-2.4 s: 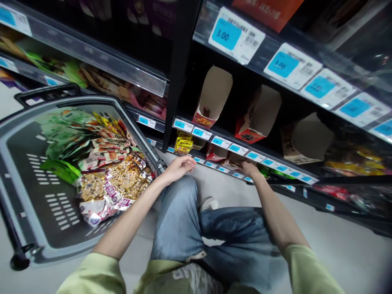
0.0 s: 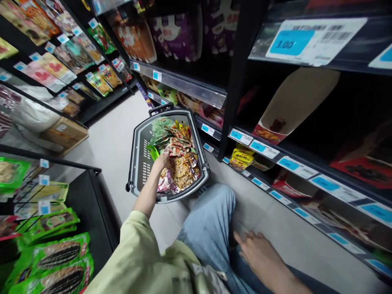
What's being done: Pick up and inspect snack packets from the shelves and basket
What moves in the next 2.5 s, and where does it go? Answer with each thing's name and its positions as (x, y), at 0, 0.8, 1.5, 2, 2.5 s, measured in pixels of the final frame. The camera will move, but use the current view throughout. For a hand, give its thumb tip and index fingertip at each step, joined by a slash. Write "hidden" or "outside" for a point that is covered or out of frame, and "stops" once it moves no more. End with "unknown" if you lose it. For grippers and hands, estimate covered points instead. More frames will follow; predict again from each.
left hand: (170, 165)/(170, 158) (160, 146)/(165, 140) (177, 164)/(182, 153) (182, 173)/(186, 161) unknown

